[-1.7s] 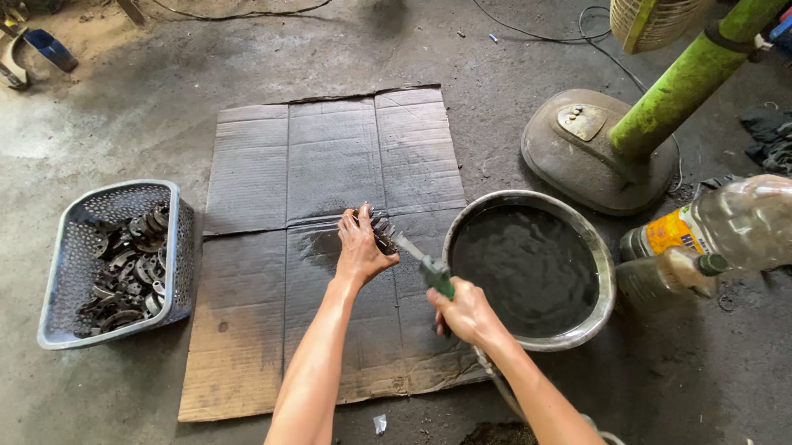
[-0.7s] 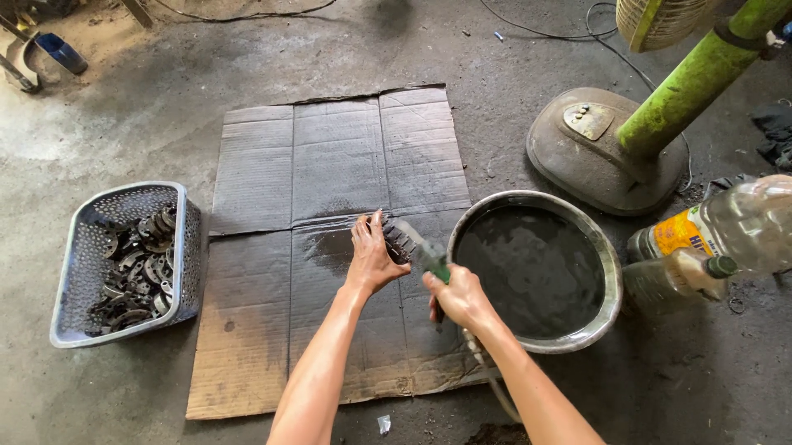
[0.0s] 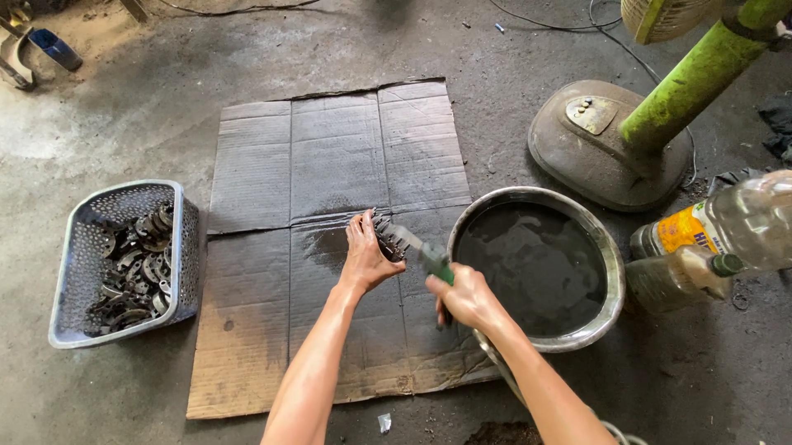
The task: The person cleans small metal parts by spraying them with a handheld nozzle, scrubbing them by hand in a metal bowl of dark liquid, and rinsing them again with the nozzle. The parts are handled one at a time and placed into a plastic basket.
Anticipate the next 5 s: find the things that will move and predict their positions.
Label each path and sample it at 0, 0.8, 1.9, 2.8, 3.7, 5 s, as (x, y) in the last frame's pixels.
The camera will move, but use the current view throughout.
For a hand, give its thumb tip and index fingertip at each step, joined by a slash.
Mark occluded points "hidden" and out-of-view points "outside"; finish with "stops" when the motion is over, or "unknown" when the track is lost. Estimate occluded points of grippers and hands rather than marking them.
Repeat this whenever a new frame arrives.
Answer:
green air blow gun with coiled hose: (436, 262) (452, 288) (419, 276) (443, 289) (435, 290) (437, 268)
stack of curved metal parts: (387, 236) (372, 224) (388, 233) (374, 234) (371, 235) (371, 244)
left hand: (400, 265)/(372, 211) (397, 245)/(356, 209) (403, 221)/(397, 238) (385, 210)/(376, 231) (373, 211)/(369, 222) (378, 244)/(377, 222)
right hand: (427, 280)/(435, 305) (443, 308)/(456, 315) (421, 297)/(435, 293) (434, 307)/(450, 305) (434, 308)/(446, 306) (427, 285)/(442, 286)

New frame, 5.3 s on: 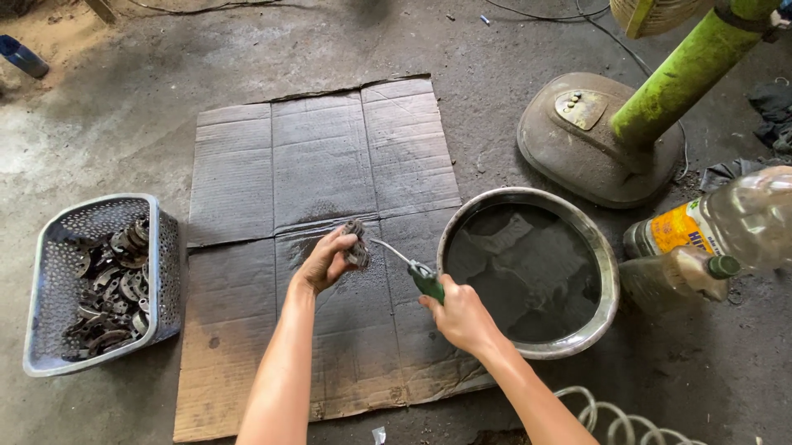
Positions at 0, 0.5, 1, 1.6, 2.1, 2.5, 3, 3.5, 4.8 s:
green air blow gun with coiled hose: (426, 282) (425, 297) (418, 304) (417, 286) (414, 283) (405, 289) (473, 325) (493, 384) (690, 380)
stack of curved metal parts: (355, 245) (351, 237) (348, 235) (346, 241) (347, 234) (352, 240) (155, 280) hidden hidden
left hand: (356, 238)/(359, 224) (336, 230)/(351, 230) (332, 230)/(345, 226) (338, 232)/(348, 228) (367, 258)/(332, 209) (367, 270)/(330, 214) (209, 283)/(147, 257) (199, 232)/(160, 221) (524, 262)/(516, 249)
right hand: (418, 300)/(432, 295) (431, 319)/(433, 310) (419, 324)/(422, 318) (414, 304)/(426, 300) (413, 296)/(419, 303) (423, 305)/(436, 308) (487, 341)/(484, 323) (510, 408)/(499, 385) (527, 266)/(526, 259)

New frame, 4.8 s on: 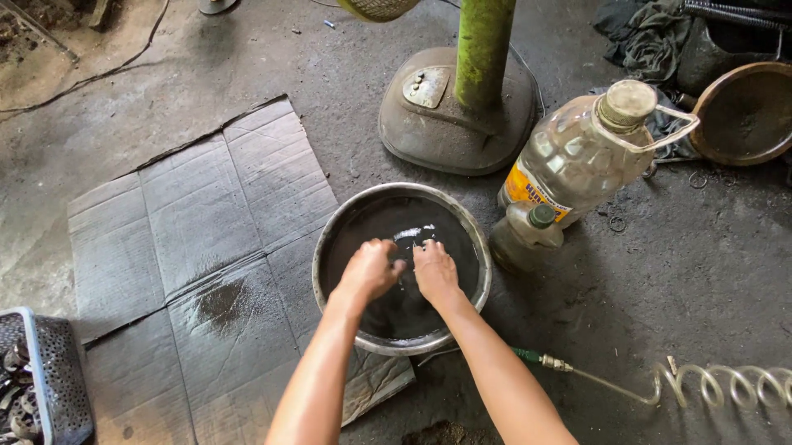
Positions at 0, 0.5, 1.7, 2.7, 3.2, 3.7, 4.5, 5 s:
left hand: (400, 266)/(394, 255) (385, 277)/(391, 273) (389, 276)/(387, 272) (397, 272)/(394, 265) (397, 275)/(394, 264) (387, 273)/(382, 267) (384, 265)/(384, 262) (382, 258)/(380, 252)
right hand: (421, 262)/(420, 256) (424, 255)/(427, 242) (440, 282)/(442, 260) (411, 281)/(406, 265) (408, 271)/(407, 261) (448, 279)/(440, 267) (440, 297)/(437, 278) (453, 279)/(462, 281)

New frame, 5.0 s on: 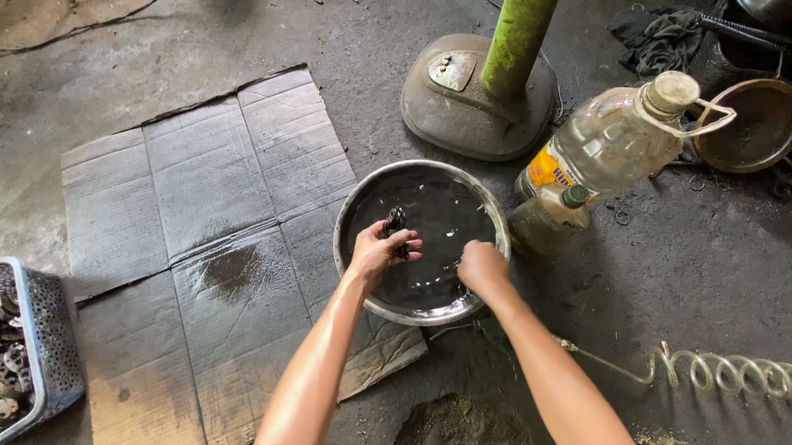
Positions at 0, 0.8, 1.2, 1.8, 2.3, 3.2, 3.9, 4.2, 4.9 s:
stack of wet dark metal parts: (396, 232) (411, 251) (434, 241) (392, 248) (401, 255) (401, 258) (413, 256) (395, 243) (393, 247)
left hand: (406, 230)/(401, 226) (417, 253)/(412, 253) (393, 258)/(388, 251) (399, 234)/(399, 237) (414, 248)/(411, 246) (414, 252)/(409, 246) (371, 213)/(435, 229) (399, 228)/(407, 226) (406, 241)/(401, 229)
right hand: (465, 261)/(472, 264) (416, 262)/(431, 256) (435, 256)/(450, 251) (440, 235)/(443, 227) (462, 262)/(457, 236) (469, 241)/(467, 227) (408, 237)/(391, 213) (455, 216)/(451, 216) (458, 276)/(451, 260)

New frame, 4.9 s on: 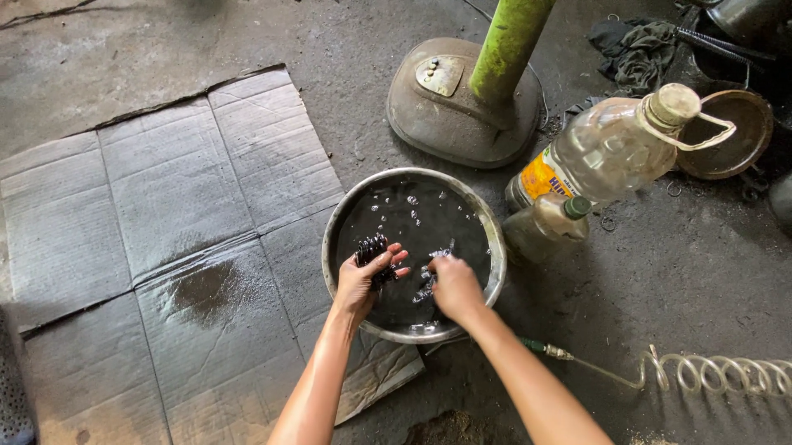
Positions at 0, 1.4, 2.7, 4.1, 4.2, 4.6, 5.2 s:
left hand: (388, 255)/(383, 242) (382, 256)/(378, 245) (389, 263)/(383, 253) (398, 257)/(392, 252) (403, 260)/(397, 255) (377, 254)/(374, 247) (397, 252)/(390, 249)
right hand: (439, 287)/(432, 270) (424, 246)/(416, 234) (432, 234)/(441, 215) (394, 239)/(393, 243) (395, 247)/(395, 244) (407, 247)/(412, 237) (405, 248)/(404, 242)

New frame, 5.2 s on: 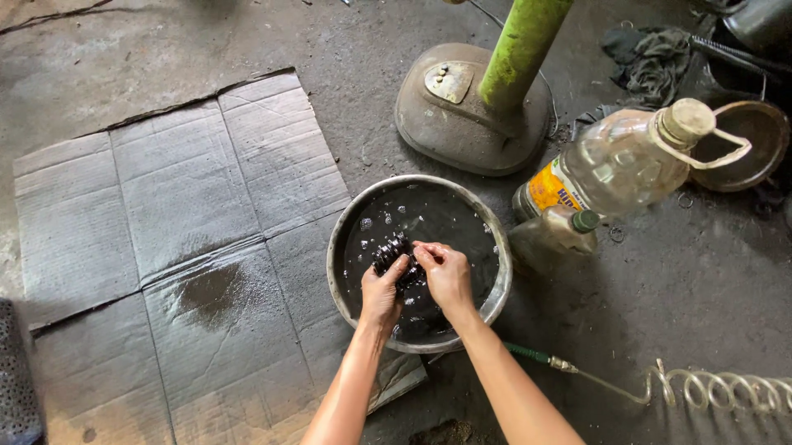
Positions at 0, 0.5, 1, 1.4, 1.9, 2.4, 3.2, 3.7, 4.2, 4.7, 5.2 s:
stack of wet dark metal parts: (395, 262) (390, 264) (374, 265) (376, 271) (376, 269) (370, 274) (380, 276) (366, 271) (372, 274) (375, 278) (388, 264)
single curved metal part: hidden hidden hidden hidden hidden hidden hidden hidden hidden (429, 254) (447, 252)
left hand: (407, 256)/(399, 252) (397, 261)/(396, 250) (384, 264)/(382, 252) (386, 271)/(382, 258) (386, 270)/(382, 255) (380, 273)/(378, 259) (388, 276)/(386, 262) (376, 270)/(373, 255) (379, 273)/(377, 259) (385, 276)/(381, 261) (405, 266)/(399, 253)
right hand: (414, 252)/(414, 246) (427, 250)/(416, 236) (417, 250)/(416, 237) (432, 246)/(435, 230) (416, 250)/(413, 234) (423, 264)/(417, 255) (454, 262)/(457, 259) (399, 245)/(394, 225) (410, 255)/(409, 253) (434, 248)/(429, 235) (459, 247)/(450, 242)

